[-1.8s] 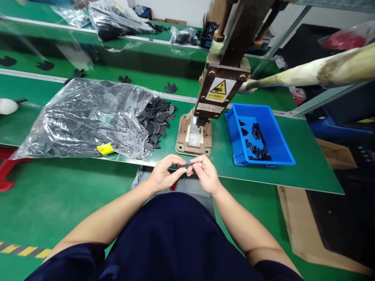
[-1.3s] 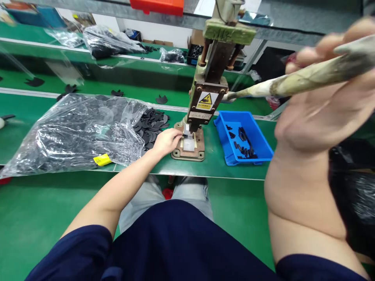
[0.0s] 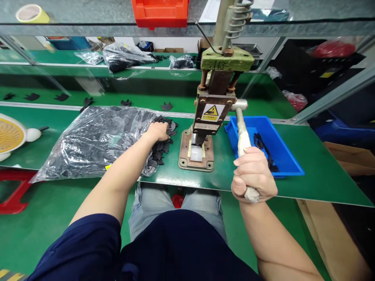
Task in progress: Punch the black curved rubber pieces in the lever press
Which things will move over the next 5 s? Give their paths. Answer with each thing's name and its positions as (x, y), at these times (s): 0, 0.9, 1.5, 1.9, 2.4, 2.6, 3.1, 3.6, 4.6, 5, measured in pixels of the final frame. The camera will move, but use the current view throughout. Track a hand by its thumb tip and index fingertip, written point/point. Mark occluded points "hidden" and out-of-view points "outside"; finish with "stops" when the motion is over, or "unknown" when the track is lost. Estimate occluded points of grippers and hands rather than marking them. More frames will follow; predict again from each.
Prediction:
black curved rubber piece: (170, 128) (187, 145) (190, 144) (193, 146) stops
black curved rubber piece: hidden hidden hidden hidden (172, 124) (173, 125) (174, 128) (183, 137) (187, 144) (188, 143)
left hand: (169, 138)/(167, 130) (193, 142)/(186, 143) (197, 145)/(193, 143) (200, 143)/(194, 142) (172, 128)/(168, 124) (173, 130)/(171, 125) (171, 136)/(170, 133) (186, 141)/(180, 139) (192, 142)/(182, 144) (194, 142)/(185, 143)

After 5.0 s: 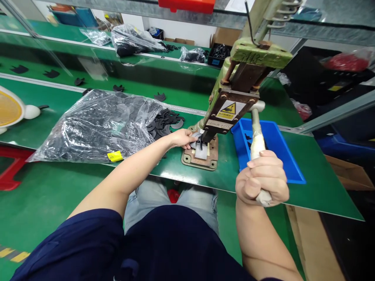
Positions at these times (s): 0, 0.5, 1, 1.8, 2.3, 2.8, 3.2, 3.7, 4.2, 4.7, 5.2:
tape-wrapped press lever: (258, 144) (258, 143) (259, 143) (321, 105) stops
black curved rubber piece: (201, 143) (201, 143) (201, 143) (199, 165) (195, 165) (190, 172) (197, 170) (190, 140) (191, 101) stops
black curved rubber piece: (195, 140) (195, 140) (195, 141) (183, 168) (186, 168) (192, 168) (199, 162) (190, 134) (191, 99) stops
left hand: (201, 140)/(192, 140) (201, 141)/(192, 140) (201, 140)/(194, 142) (195, 164)/(184, 166) (194, 160)/(183, 161) (195, 163)/(179, 166) (203, 160)/(194, 157) (194, 132)/(186, 134) unknown
right hand: (250, 177)/(250, 183) (249, 177)/(248, 181) (254, 178)/(255, 183) (193, 166)/(195, 164) (196, 169)/(196, 166) (196, 172)/(194, 168) (201, 168)/(199, 164) (224, 175)/(223, 168) (254, 180)/(252, 175) (253, 174)/(256, 162) (258, 160)/(260, 158)

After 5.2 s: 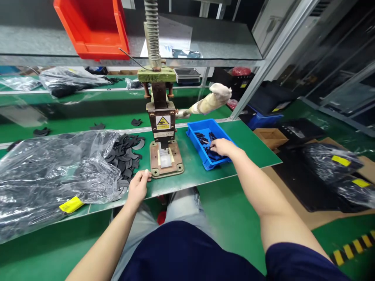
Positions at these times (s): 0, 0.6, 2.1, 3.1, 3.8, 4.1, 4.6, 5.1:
tape-wrapped press lever: (200, 106) (200, 106) (197, 119) (189, 137) stops
small black strip: (209, 146) (174, 171) (164, 152) hidden hidden hidden hidden hidden
black curved rubber piece: hidden hidden hidden (145, 147) (145, 145) (149, 145) (154, 153) (153, 151)
left hand: (148, 170)/(150, 176) (173, 175)/(174, 166) (162, 153)/(163, 154) (143, 150)/(143, 143) (143, 147)/(145, 145) (153, 147)/(151, 144) (158, 149)/(155, 147) (158, 151)/(151, 149)
right hand: (209, 149)/(211, 147) (177, 174)/(173, 158) (198, 124)/(198, 120) (188, 165)/(190, 168) stops

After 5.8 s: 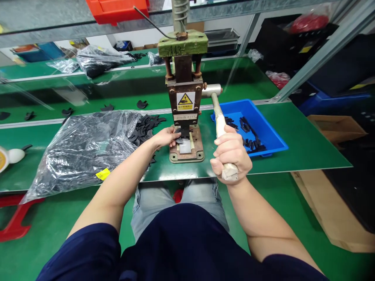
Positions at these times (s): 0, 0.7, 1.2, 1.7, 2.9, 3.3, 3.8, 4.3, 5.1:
tape-wrapped press lever: (221, 125) (220, 123) (220, 123) (221, 122) (217, 124) (216, 124) (216, 124) (216, 125) (229, 93)
black curved rubber piece: hidden hidden hidden (160, 119) (171, 132) (166, 127) (178, 137) stops
left hand: (184, 135)/(177, 136) (186, 137)/(183, 136) (180, 135)/(178, 137) (160, 126)/(158, 115) (168, 137)/(167, 137) (167, 130)/(162, 133) (181, 135)/(174, 138) stops
right hand: (209, 159)/(217, 161) (211, 159)/(219, 161) (212, 158)/(219, 161) (213, 158)/(218, 162) (213, 156)/(218, 160) (213, 156)/(219, 160) (212, 157)/(219, 160) (212, 157)/(221, 161) (234, 116)/(260, 70)

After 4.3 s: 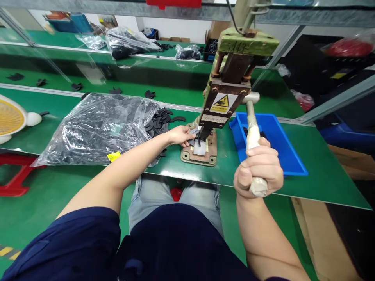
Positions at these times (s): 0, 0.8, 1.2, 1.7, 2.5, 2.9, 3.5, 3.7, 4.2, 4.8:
tape-wrapped press lever: (253, 136) (302, 107) (317, 88) stops
black curved rubber piece: (199, 139) (199, 139) (197, 141) (193, 147) (186, 153) (185, 143) (182, 94) stops
black curved rubber piece: (193, 134) (191, 136) (182, 143) (182, 147) (187, 148) (184, 137) (182, 92) stops
left hand: (198, 137)/(190, 136) (198, 137)/(192, 138) (192, 139)/(182, 143) (194, 145)/(182, 147) (189, 142)/(179, 147) (189, 135)/(180, 138) (181, 103)/(179, 102) (174, 111)/(171, 107) (174, 120)/(172, 118) (182, 131)/(180, 129)
right hand: (242, 168)/(247, 174) (308, 134)/(360, 90) (198, 150)/(201, 143) (191, 149)/(190, 148) (189, 152)/(187, 150) (197, 148)/(196, 140) (261, 157)/(259, 151) (258, 167)/(261, 153) (251, 159)/(255, 154) (253, 154)/(258, 149)

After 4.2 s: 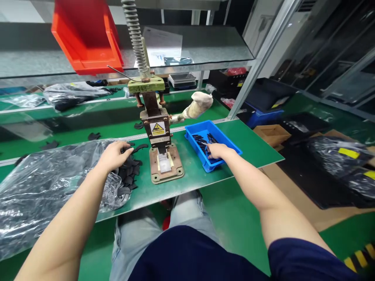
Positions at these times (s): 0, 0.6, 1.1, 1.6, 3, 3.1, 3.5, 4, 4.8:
tape-wrapped press lever: (189, 112) (189, 112) (189, 112) (189, 112) (180, 133) (181, 138) (184, 141) stops
small black strip: hidden (205, 145) (206, 139) (166, 170) (161, 157) (160, 156) hidden hidden hidden
black curved rubber piece: hidden hidden hidden hidden hidden hidden (141, 144) (143, 144) (144, 151)
left hand: (133, 149)/(131, 148) (143, 156)/(141, 154) (137, 160)/(136, 155) (159, 177)/(161, 167) (156, 159)/(161, 158) (157, 159)/(161, 158) (141, 146)/(141, 141) (143, 150)/(143, 142) unknown
right hand: (207, 156)/(209, 151) (207, 152)/(209, 147) (208, 139)/(210, 139) (169, 167)/(171, 166) (179, 147)/(189, 148) (180, 157)/(190, 160) (182, 168)/(188, 171) stops

